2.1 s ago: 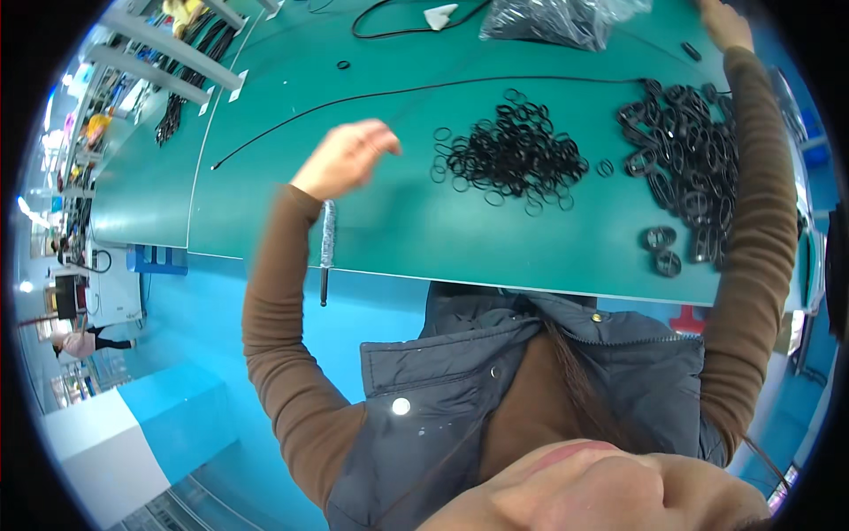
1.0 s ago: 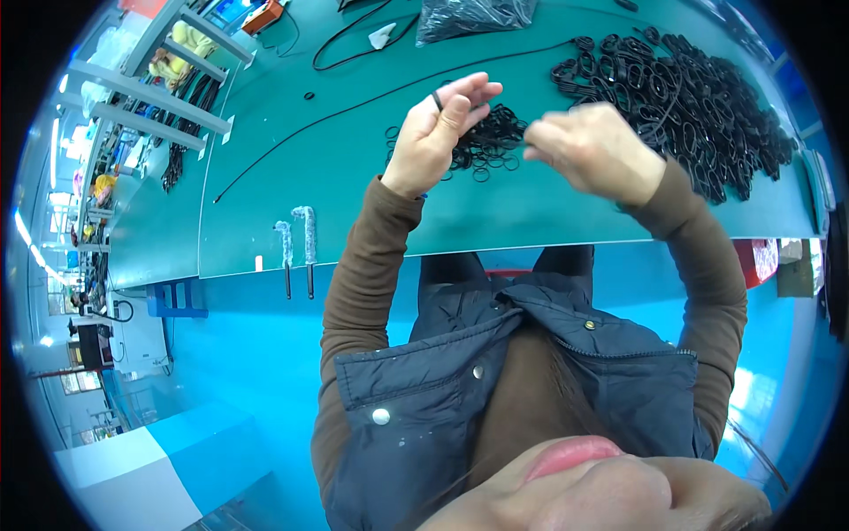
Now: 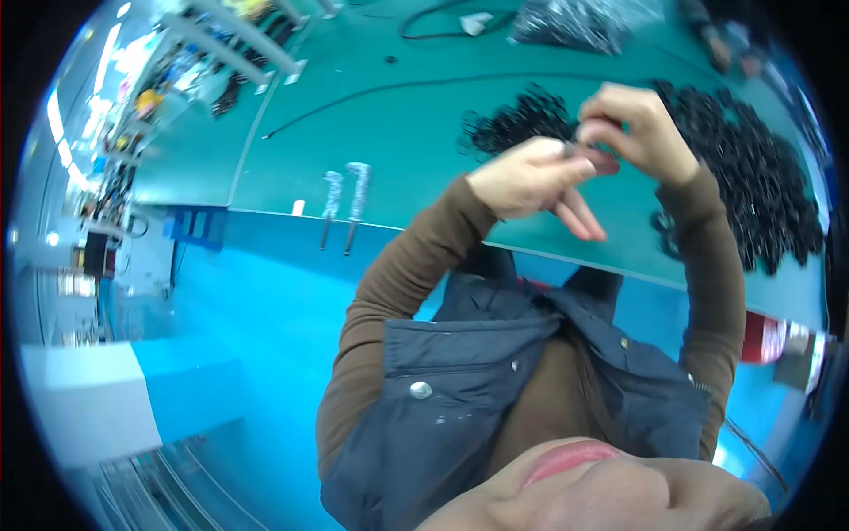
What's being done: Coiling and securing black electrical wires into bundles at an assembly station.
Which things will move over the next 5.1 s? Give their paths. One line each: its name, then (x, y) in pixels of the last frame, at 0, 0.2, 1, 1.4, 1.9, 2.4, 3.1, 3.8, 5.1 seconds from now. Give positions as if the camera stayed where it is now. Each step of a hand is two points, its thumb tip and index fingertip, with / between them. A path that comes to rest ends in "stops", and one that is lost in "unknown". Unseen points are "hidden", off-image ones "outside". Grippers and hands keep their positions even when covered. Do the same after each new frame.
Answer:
black cable: (570, 147) (539, 125) (512, 109) (544, 142) (480, 85) (495, 142) (474, 91) (510, 134) (523, 103)
left hand: (589, 163)/(613, 170) (543, 108)/(603, 128) (503, 68)/(526, 48) (544, 139)/(610, 154) (434, 46)/(458, 15) (473, 93)/(560, 83) (470, 69)/(474, 38) (537, 134)/(568, 109) (530, 94)/(543, 82)
right hand: (586, 128)/(587, 119) (595, 113)/(596, 111) (612, 185)/(611, 176) (590, 119)/(584, 109) (604, 148)/(600, 139) (575, 110)/(566, 102) (624, 188)/(625, 179) (577, 146)/(577, 139) (613, 188)/(607, 177)

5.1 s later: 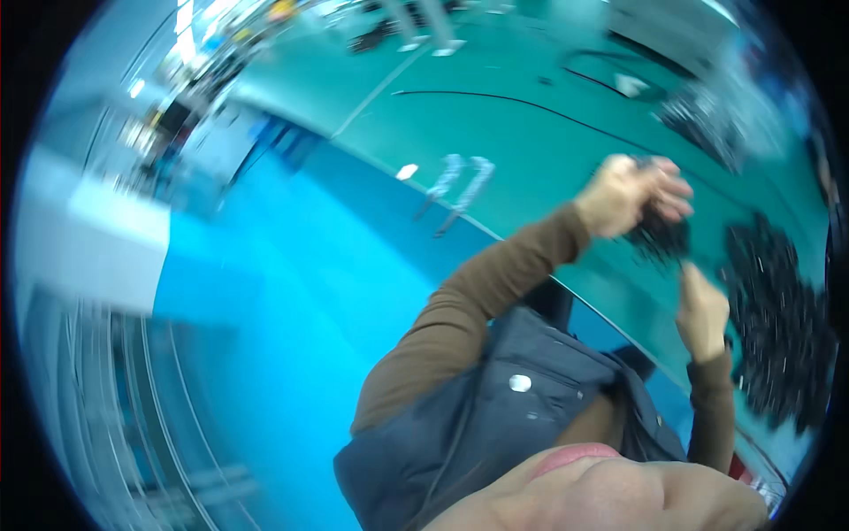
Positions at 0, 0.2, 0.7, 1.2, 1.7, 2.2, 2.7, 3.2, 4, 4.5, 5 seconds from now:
black cable: (649, 179) (648, 194) (666, 277) (654, 326) (655, 331) (608, 209) (644, 252) (631, 251) (648, 262) (652, 224) (633, 230)
left hand: (662, 176)/(673, 170) (659, 188)/(672, 184) (668, 290)/(682, 292) (652, 340)/(659, 354) (655, 324)/(661, 342) (573, 137)/(617, 153) (650, 220)/(665, 216) (663, 252)/(688, 260) (664, 271)/(689, 280) (656, 237)/(674, 211) (658, 233)/(684, 219)
right hand: (686, 285)/(686, 273) (681, 276)/(683, 273) (719, 351)/(722, 340) (683, 383)/(709, 356) (695, 332)/(692, 321) (651, 373)/(650, 360) (703, 327)/(706, 318) (671, 271)/(665, 271) (671, 272)/(664, 266) (691, 324)/(696, 314) (638, 310)/(644, 311)

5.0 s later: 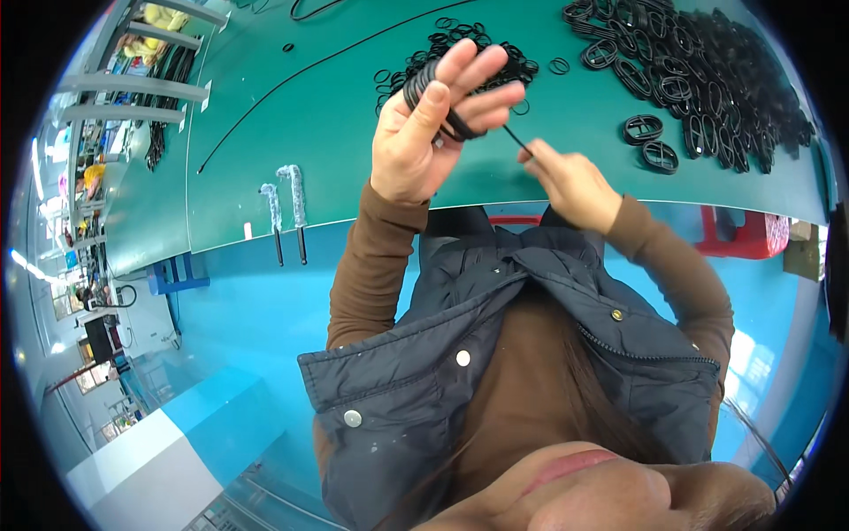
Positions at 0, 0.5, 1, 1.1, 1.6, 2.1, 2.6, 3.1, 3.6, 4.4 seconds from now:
black cable: (442, 109) (504, 120) (513, 118) (519, 116) (524, 112) (522, 119) (523, 114) (530, 124) (536, 116) (526, 120)
left hand: (453, 96)/(480, 52) (527, 131)/(552, 125) (531, 140)/(548, 138) (529, 147)/(547, 141) (516, 140)/(521, 115) (523, 155)/(536, 145) (532, 139)/(539, 149) (537, 151)/(544, 154) (538, 151)/(548, 150) (530, 141)/(543, 155)
right hand: (527, 171)/(535, 166) (544, 90)/(532, 80) (507, 137)/(482, 118) (506, 136)/(487, 118) (508, 128)/(511, 113) (513, 137)/(501, 102) (540, 125)/(526, 103) (547, 115)/(526, 87) (524, 123)/(503, 104) (513, 122)/(499, 121)

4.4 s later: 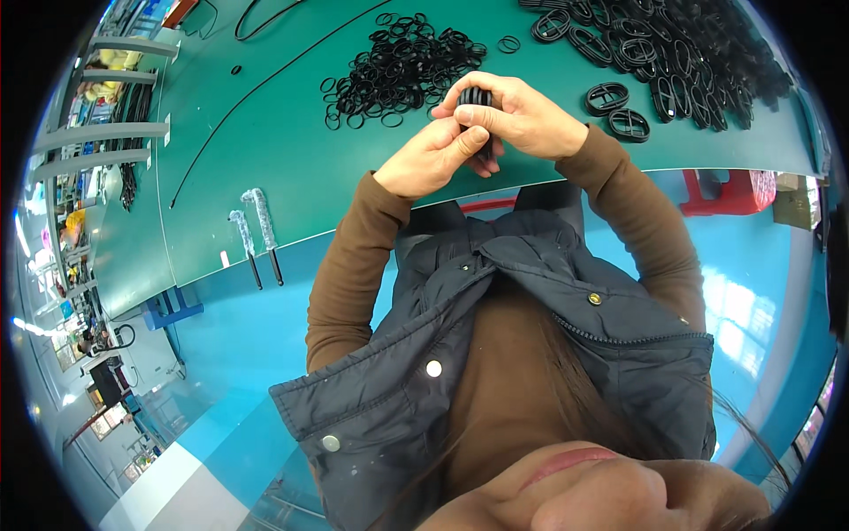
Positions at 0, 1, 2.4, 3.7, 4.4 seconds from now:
black cable: (476, 109) (438, 100) (454, 6) (466, 38) (456, 43)
small black rubber band: (508, 44) (512, 46) hidden (442, 44) hidden
left hand: (483, 131)/(501, 143) (451, 124)/(465, 132) (475, 18)/(470, 26) (460, 59)/(465, 84) (456, 43)/(472, 53)
right hand: (460, 114)/(447, 115) (519, 44)/(520, 36) (484, 84)/(480, 91) (484, 65)/(456, 41) (478, 31)/(440, 14)

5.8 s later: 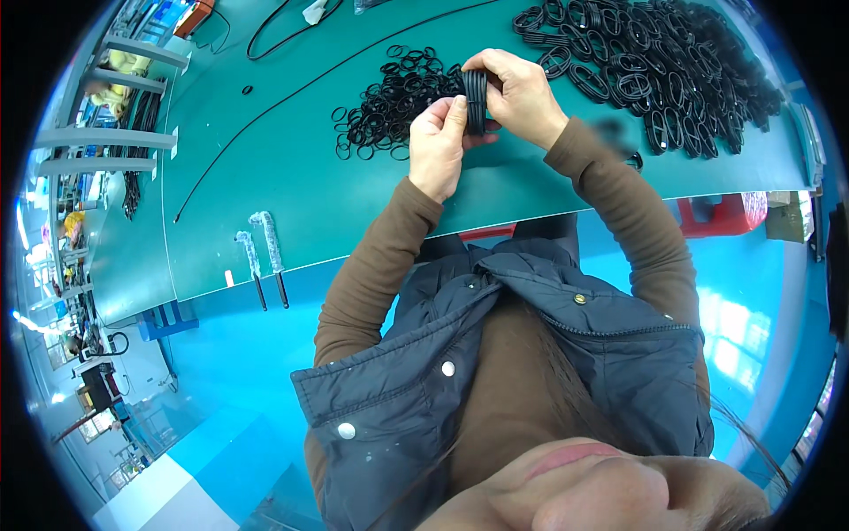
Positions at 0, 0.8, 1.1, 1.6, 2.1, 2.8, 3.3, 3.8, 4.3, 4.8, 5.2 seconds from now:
black cable: (475, 101) (478, 88) (487, 90) (642, 7) hidden hidden hidden hidden hidden hidden hidden
long black cable: (334, 68) (334, 68) (334, 68) (334, 68) (334, 68) (334, 55) outside (563, 87) (445, 101) (418, 163) (446, 186)
left hand: (464, 105)/(477, 105) (482, 115)/(482, 99) (491, 118)/(491, 101) (457, 91)/(456, 71) (303, 131)/(304, 127) (317, 76)/(305, 61) (234, 102)/(239, 105) (358, 284)/(506, 325) (388, 364)/(586, 390) (298, 135)/(350, 95) (466, 257)/(525, 216)
right hand: (485, 81)/(468, 69) (492, 81)/(481, 69) (496, 90)/(484, 78) (638, 8)/(634, 7) (678, 4)/(692, 3) (329, 35)/(329, 30) unknown

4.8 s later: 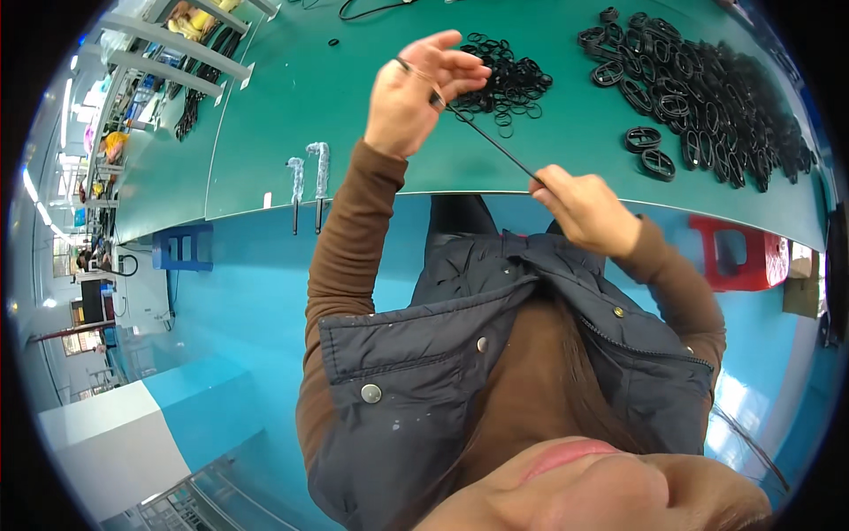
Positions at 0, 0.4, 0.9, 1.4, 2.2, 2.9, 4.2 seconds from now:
long black cable: (478, 130) (500, 154) (456, 146) (519, 158) (512, 161) (511, 163) (480, 126)
left hand: (402, 46)/(447, 35) (519, 164)/(571, 155) (391, 71)/(423, 54) (534, 166)/(564, 149) (530, 131)/(571, 149) (528, 138)/(564, 140) (467, 78)/(503, 64)
right hand: (540, 198)/(542, 190) (531, 105)/(528, 107) (567, 149)/(571, 150) (569, 111)/(572, 110) (547, 114)/(547, 115) (549, 112)/(550, 114) (547, 186)/(545, 182)

